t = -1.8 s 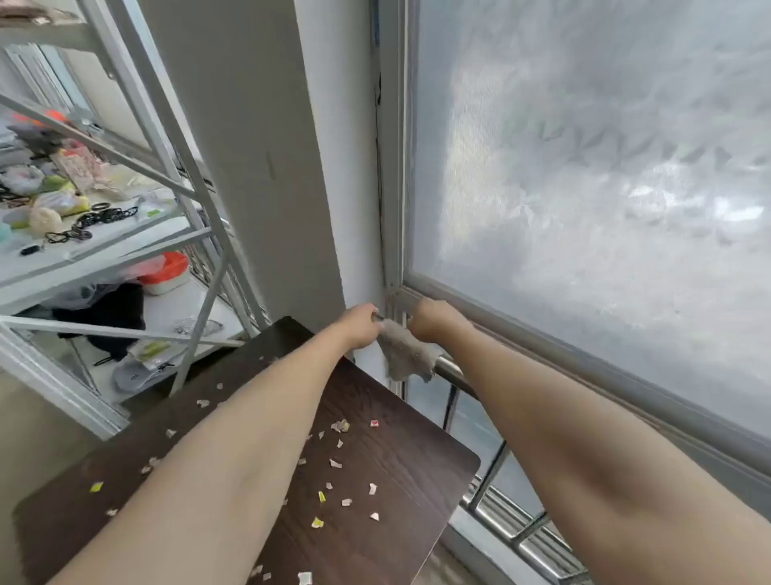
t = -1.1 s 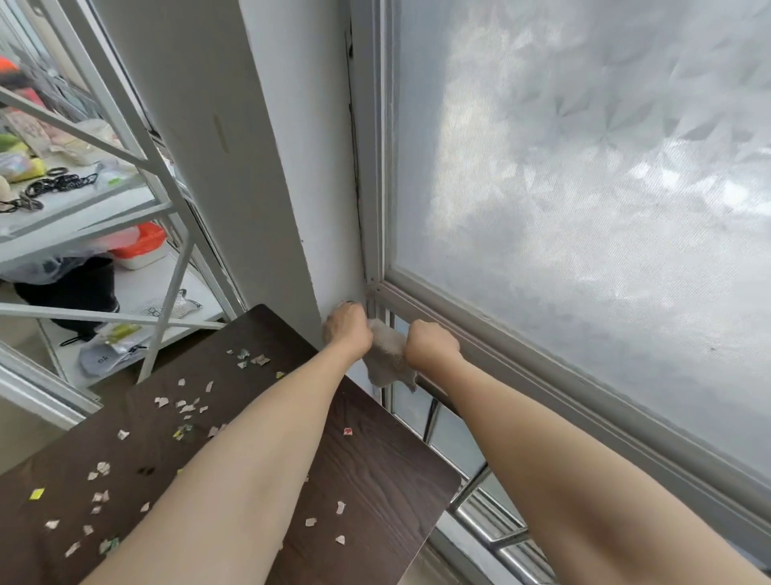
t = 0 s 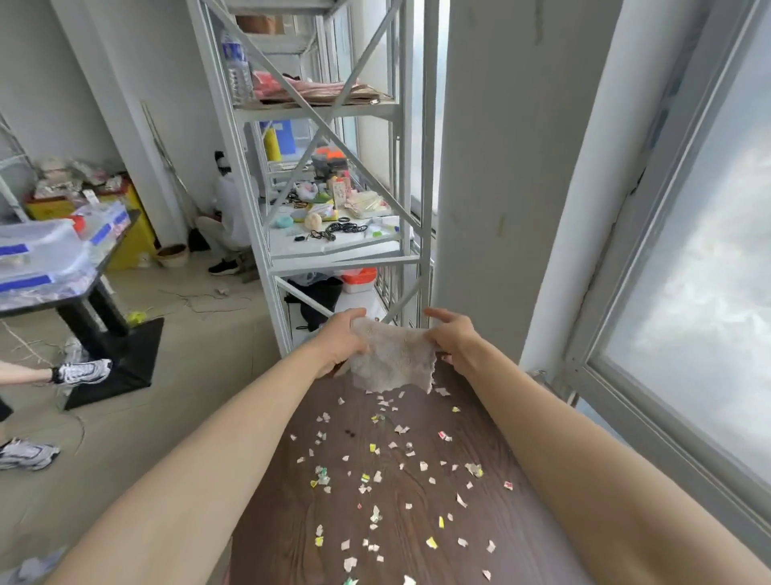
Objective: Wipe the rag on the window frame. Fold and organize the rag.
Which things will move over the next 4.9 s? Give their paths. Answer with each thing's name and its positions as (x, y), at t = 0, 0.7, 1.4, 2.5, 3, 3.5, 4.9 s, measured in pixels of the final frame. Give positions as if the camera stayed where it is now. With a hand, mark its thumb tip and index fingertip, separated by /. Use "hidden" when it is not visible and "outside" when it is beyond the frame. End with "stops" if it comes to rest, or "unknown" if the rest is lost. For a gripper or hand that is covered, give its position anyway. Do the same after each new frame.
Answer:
small beige rag: (393, 357) (354, 340) (366, 323) (372, 332) (371, 339) (361, 342) (358, 349)
left hand: (367, 352)/(366, 309) (330, 321)/(328, 329) (347, 342)/(351, 321) (357, 316)/(348, 309) (357, 331)/(368, 305) (356, 358)/(355, 315) (349, 364)/(349, 355)
right hand: (433, 343)/(423, 314) (381, 316)/(384, 328) (386, 330)/(383, 326) (373, 332)/(371, 332) (375, 313)/(388, 299) (368, 352)/(358, 324) (368, 355)/(377, 358)

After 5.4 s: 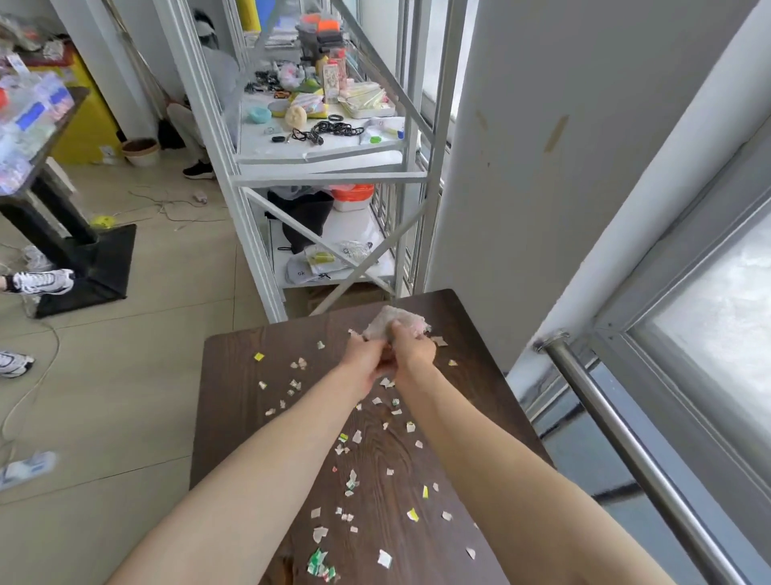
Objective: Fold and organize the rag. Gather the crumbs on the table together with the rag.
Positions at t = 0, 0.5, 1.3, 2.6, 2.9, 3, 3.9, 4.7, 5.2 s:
small beige rag: (394, 322) (421, 334) (408, 348) (351, 355) (372, 310) (360, 316) (312, 332) (271, 327) (248, 397)
pile of paper scraps: (367, 440) (367, 440) (367, 440) (348, 412) (348, 413) (348, 413) (335, 425) (315, 429) (324, 438)
left hand: (395, 337)/(395, 339) (365, 346)/(359, 340) (313, 340)/(316, 321) (305, 343)/(314, 322) (305, 343)/(313, 321) (304, 342)/(313, 321) (236, 373)/(230, 354) (225, 392)/(226, 366) (216, 402)/(223, 366)
right hand: (391, 326)/(391, 335) (429, 328)/(424, 327) (415, 368)/(408, 354) (362, 361)/(359, 361) (380, 318)/(375, 309) (372, 322)/(365, 314) (326, 335)/(317, 328) (290, 330)/(285, 323) (272, 391)/(261, 391)

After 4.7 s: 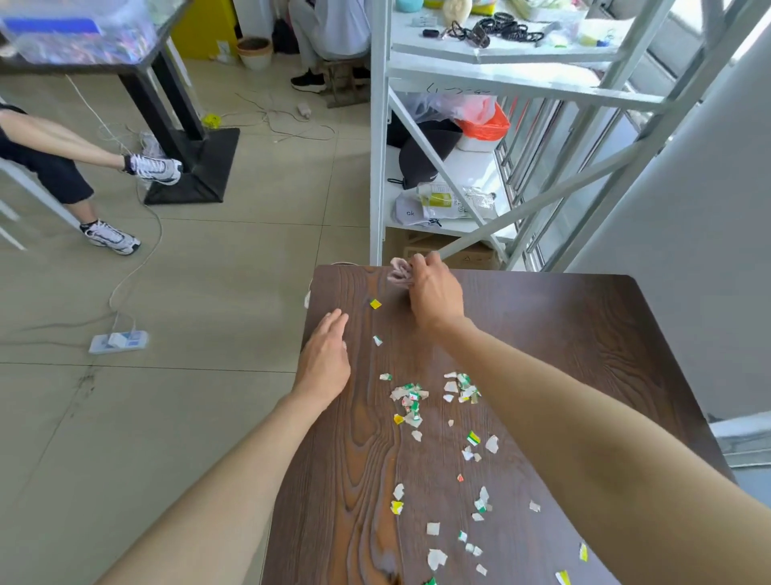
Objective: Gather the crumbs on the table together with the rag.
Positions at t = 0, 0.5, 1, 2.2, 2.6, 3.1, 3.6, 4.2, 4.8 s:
small beige rag: (401, 273) (360, 351) (445, 344) (464, 354) (466, 370) (532, 381) (577, 404) (563, 438) (666, 455)
pile of paper scraps: (436, 416) (444, 428) (456, 442) (453, 448) (448, 446) (447, 440) (454, 453) (451, 447) (449, 444)
left hand: (337, 338)/(340, 307) (324, 347)/(337, 305) (338, 351)/(349, 313) (379, 366)/(387, 326) (383, 367)/(389, 330) (389, 369)/(390, 333) (395, 383)/(411, 353) (392, 386)/(413, 358) (387, 395)/(412, 370)
right hand: (423, 283)/(419, 271) (389, 352)/(377, 348) (469, 351)/(464, 348) (488, 374)/(477, 357) (497, 389)/(474, 366) (556, 414)/(539, 378) (598, 424)/(584, 398) (583, 477)/(567, 442) (691, 497)/(677, 457)

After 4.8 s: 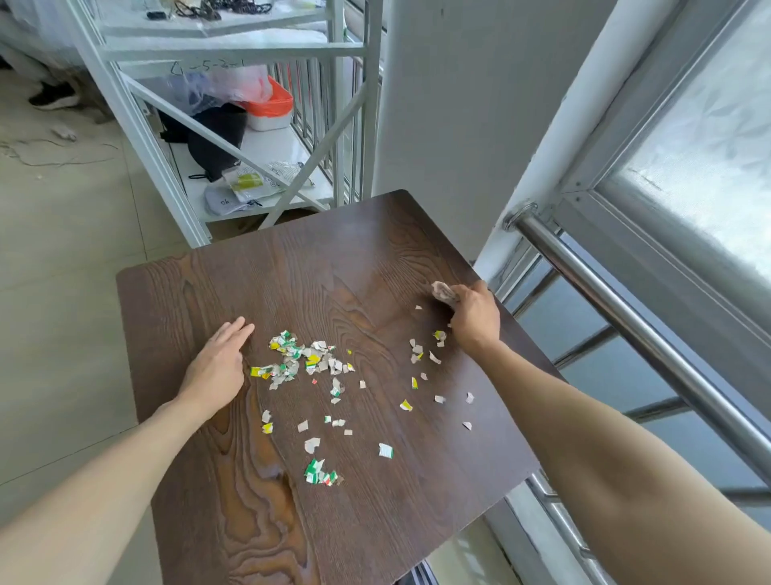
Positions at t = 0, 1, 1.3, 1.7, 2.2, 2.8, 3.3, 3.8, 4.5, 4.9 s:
small beige rag: (445, 294) (465, 327) (382, 344) (410, 337) (380, 356) (490, 388) (349, 376) (347, 371) (283, 380) (350, 468)
pile of paper scraps: (305, 365) (306, 367) (305, 366) (303, 370) (305, 369) (305, 374) (299, 373) (287, 377) (277, 373) (269, 379)
left hand: (231, 352)/(248, 322) (230, 353)/(248, 320) (230, 354)/(248, 321) (223, 374)/(239, 339) (221, 386)/(232, 348) (225, 416)/(230, 378) (218, 422)/(226, 379) stops
right hand: (463, 313)/(452, 293) (483, 351)/(471, 327) (398, 371)/(381, 340) (424, 353)/(415, 340) (404, 365)/(383, 351) (502, 402)/(506, 396) (363, 406)/(363, 382) (358, 392)/(351, 376) (292, 404)/(288, 392) (350, 486)/(357, 481)

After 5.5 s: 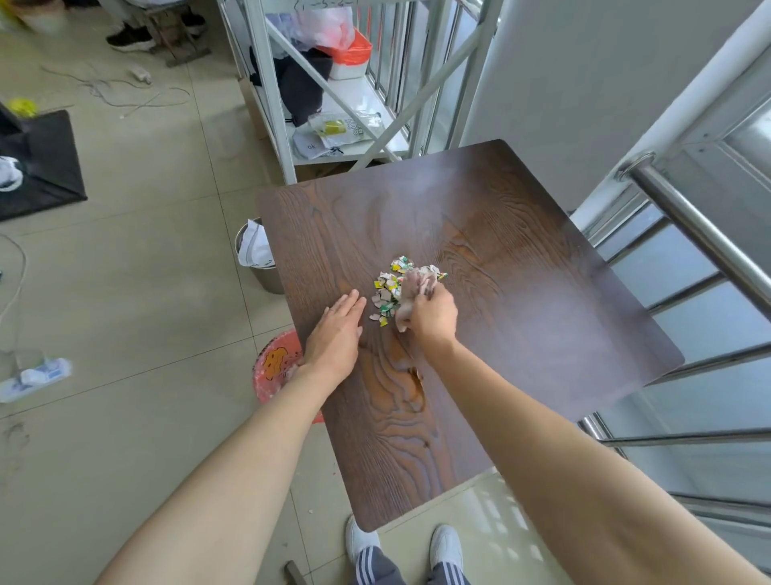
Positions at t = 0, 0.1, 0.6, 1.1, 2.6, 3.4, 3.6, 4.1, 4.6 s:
small beige rag: (413, 293) (429, 302) (423, 394) (415, 378) (443, 365) (377, 319) (465, 291) (425, 265) (413, 237)
pile of paper scraps: (395, 287) (399, 286) (403, 286) (403, 286) (403, 286) (401, 283) (402, 283) (394, 284) (376, 282)
left hand: (354, 320)/(358, 290) (354, 320)/(358, 290) (355, 323)/(358, 291) (358, 324)/(358, 290) (334, 325)/(355, 291) (338, 327)/(346, 292) (338, 328)/(335, 297) stops
right hand: (421, 295)/(417, 296) (440, 301)/(433, 305) (430, 386)/(434, 383) (415, 401)/(412, 375) (453, 379)/(451, 375) (397, 326)/(385, 315) (477, 300)/(474, 289) (431, 267)/(428, 262) (426, 233)/(422, 233)

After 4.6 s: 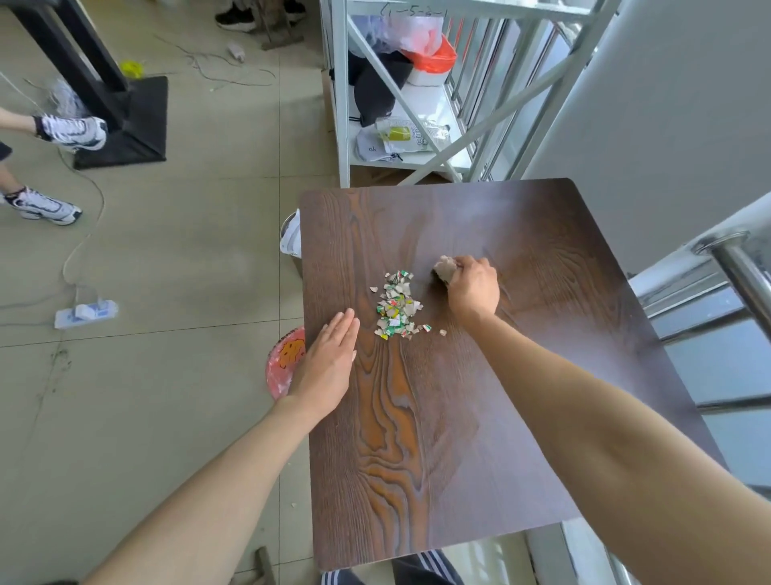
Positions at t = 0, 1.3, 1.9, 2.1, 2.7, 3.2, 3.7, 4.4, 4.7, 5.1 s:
small beige rag: (446, 269) (420, 260) (448, 283) (440, 294) (459, 314) (376, 310) (405, 276) (342, 268) (360, 287) (316, 277)
pile of paper scraps: (398, 306) (398, 305) (392, 313) (392, 313) (370, 312) (353, 307) (338, 302) (330, 307) (331, 305) (320, 307)
left hand: (348, 344)/(350, 310) (348, 345)/(352, 308) (350, 345)/(353, 309) (358, 366)/(358, 325) (359, 383)/(356, 343) (361, 382)/(360, 345) (358, 381)/(355, 342) (358, 386)/(355, 346) (360, 391)/(355, 351) (360, 407)/(355, 362)
right hand: (460, 268)/(456, 266) (433, 262)/(429, 264) (455, 285)/(455, 288) (450, 301)/(449, 295) (465, 315)/(463, 317) (376, 313)/(372, 312) (413, 275)/(411, 279) (353, 264)/(349, 269) (369, 283)/(367, 286) (330, 274)/(324, 280)

